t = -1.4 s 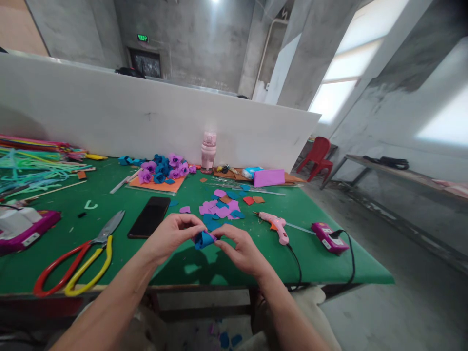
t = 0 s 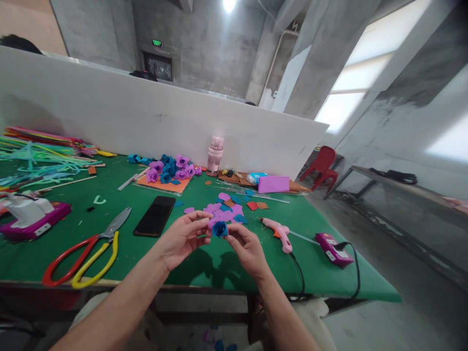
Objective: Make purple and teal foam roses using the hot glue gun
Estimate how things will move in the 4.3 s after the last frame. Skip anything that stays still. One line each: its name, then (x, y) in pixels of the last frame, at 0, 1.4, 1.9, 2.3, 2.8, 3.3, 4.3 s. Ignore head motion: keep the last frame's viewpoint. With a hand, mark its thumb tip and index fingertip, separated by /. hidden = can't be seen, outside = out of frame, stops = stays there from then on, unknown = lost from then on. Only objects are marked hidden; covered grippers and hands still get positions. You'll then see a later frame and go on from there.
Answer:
left hand: (212, 221)/(211, 219) (214, 228)/(210, 232) (209, 214)/(214, 219) (213, 220)/(214, 227) (213, 219)/(214, 226) (213, 219)/(209, 228) (213, 223)/(213, 223)

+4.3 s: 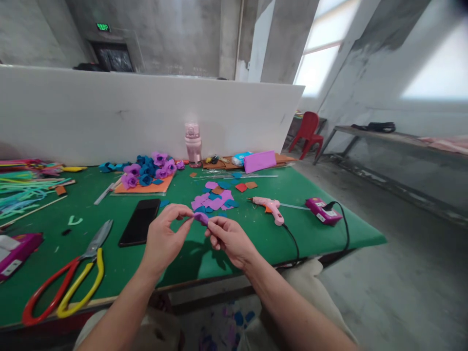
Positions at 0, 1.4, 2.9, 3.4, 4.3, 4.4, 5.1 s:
teal foam rose with purple outer petal: (201, 218) (203, 220) (200, 218) (203, 228) (202, 239) stops
left hand: (193, 219)/(195, 218) (192, 226)/(201, 219) (189, 221)/(189, 210) (195, 224)/(198, 226) (199, 232)/(201, 237) (199, 231)/(201, 237) (199, 228)/(200, 233)
right hand: (206, 222)/(206, 226) (208, 223)/(207, 226) (208, 231)/(207, 223) (212, 228)/(208, 222) (214, 230)/(204, 229) stops

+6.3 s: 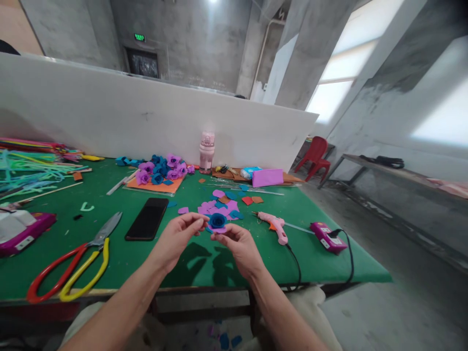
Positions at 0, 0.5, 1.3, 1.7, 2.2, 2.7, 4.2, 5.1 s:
left hand: (206, 220)/(210, 221) (214, 231)/(216, 226) (208, 225)/(208, 220) (211, 230)/(213, 222) (210, 228)/(210, 221) (212, 228)/(211, 221) (214, 229)/(214, 225) (219, 230)/(214, 227)
right hand: (216, 236)/(217, 233) (217, 234)/(216, 239) (231, 219)/(224, 222) (228, 225)/(225, 229) (227, 224)/(226, 229) (232, 224)/(228, 226) (234, 222)/(232, 225) (231, 233)/(232, 223)

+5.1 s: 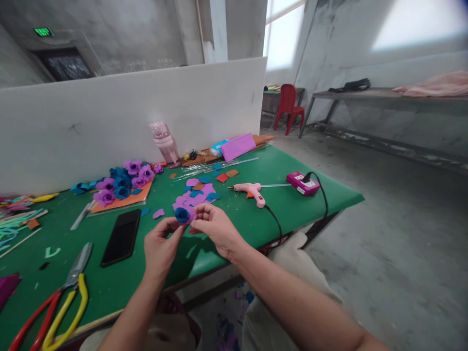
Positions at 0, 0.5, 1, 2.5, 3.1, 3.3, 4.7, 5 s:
teal foam rose with purple outer petal: (183, 215) (184, 217) (183, 217) (187, 231) (188, 231) (188, 231) (191, 238) (185, 233)
left hand: (186, 225)/(183, 224) (183, 226)/(181, 223) (183, 226)/(181, 223) (187, 233)/(189, 227) (186, 234)/(190, 228) (185, 234)/(190, 227) (183, 235)/(191, 227) (181, 234)/(185, 227)
right hand: (191, 226)/(193, 215) (189, 223)/(192, 221) (190, 216)/(195, 217) (196, 222)/(194, 225) (194, 225)/(190, 225) (196, 225)/(194, 226) (193, 230)/(194, 234) (198, 201)/(187, 225)

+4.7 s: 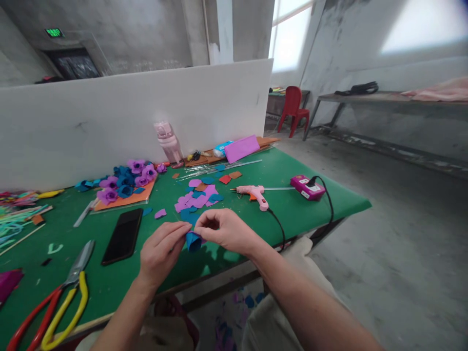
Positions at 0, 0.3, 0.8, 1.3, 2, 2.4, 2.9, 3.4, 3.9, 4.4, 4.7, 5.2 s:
teal foam rose with purple outer petal: (192, 240) (187, 235) (178, 212) (180, 215) (185, 220) (190, 224) (190, 222) (138, 226) (154, 256) (120, 222) (124, 179) (154, 206)
left hand: (184, 236)/(193, 229) (182, 235)/(187, 228) (189, 219)/(183, 229) (188, 221)/(185, 224) (186, 225)/(185, 223) (187, 229)/(189, 224) (185, 227)/(188, 223) (162, 230)/(155, 228) (181, 269)/(169, 270) (145, 247)/(158, 245) (139, 201)/(148, 203) (166, 219)/(171, 223)
right hand: (195, 232)/(196, 236) (201, 203)/(189, 226) (193, 213)/(193, 216) (188, 220)/(190, 217) (195, 210)/(195, 210) (192, 213)/(186, 219) (200, 204)/(188, 212) (183, 239)/(179, 230) (195, 276)/(192, 280) (212, 253)/(208, 247) (230, 238)/(225, 237) (208, 235)/(212, 244)

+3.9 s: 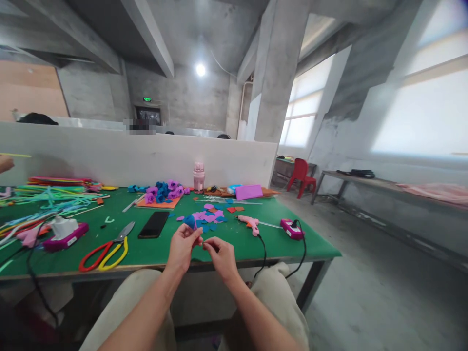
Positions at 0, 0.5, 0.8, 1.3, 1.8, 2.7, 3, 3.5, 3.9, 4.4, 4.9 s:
teal foam rose with purple outer petal: (190, 222) (184, 198) (189, 182) (188, 205) (193, 205) (207, 208) (207, 206) (206, 202) (200, 194) (208, 201) (211, 204)
purple foam petal: hidden hidden hidden hidden hidden hidden (210, 216) (216, 208) (214, 214) (210, 221) (210, 225)
left hand: (204, 229)/(195, 232) (191, 213)/(194, 218) (191, 194)/(193, 198) (192, 215)/(193, 220) (196, 216)/(197, 220) (200, 211)/(202, 212) (200, 209)/(202, 210) (213, 211)/(211, 207) (209, 208)/(206, 208) (209, 215)/(208, 215) (213, 220)/(211, 223)
right hand: (206, 244)/(202, 249) (218, 235)/(214, 237) (230, 233)/(226, 236) (214, 235)/(215, 244) (214, 237)/(215, 245) (220, 217)/(219, 221) (214, 219)/(215, 218) (217, 212)/(220, 210) (212, 224)/(211, 225) (217, 213)/(213, 220) (221, 223)/(222, 226)

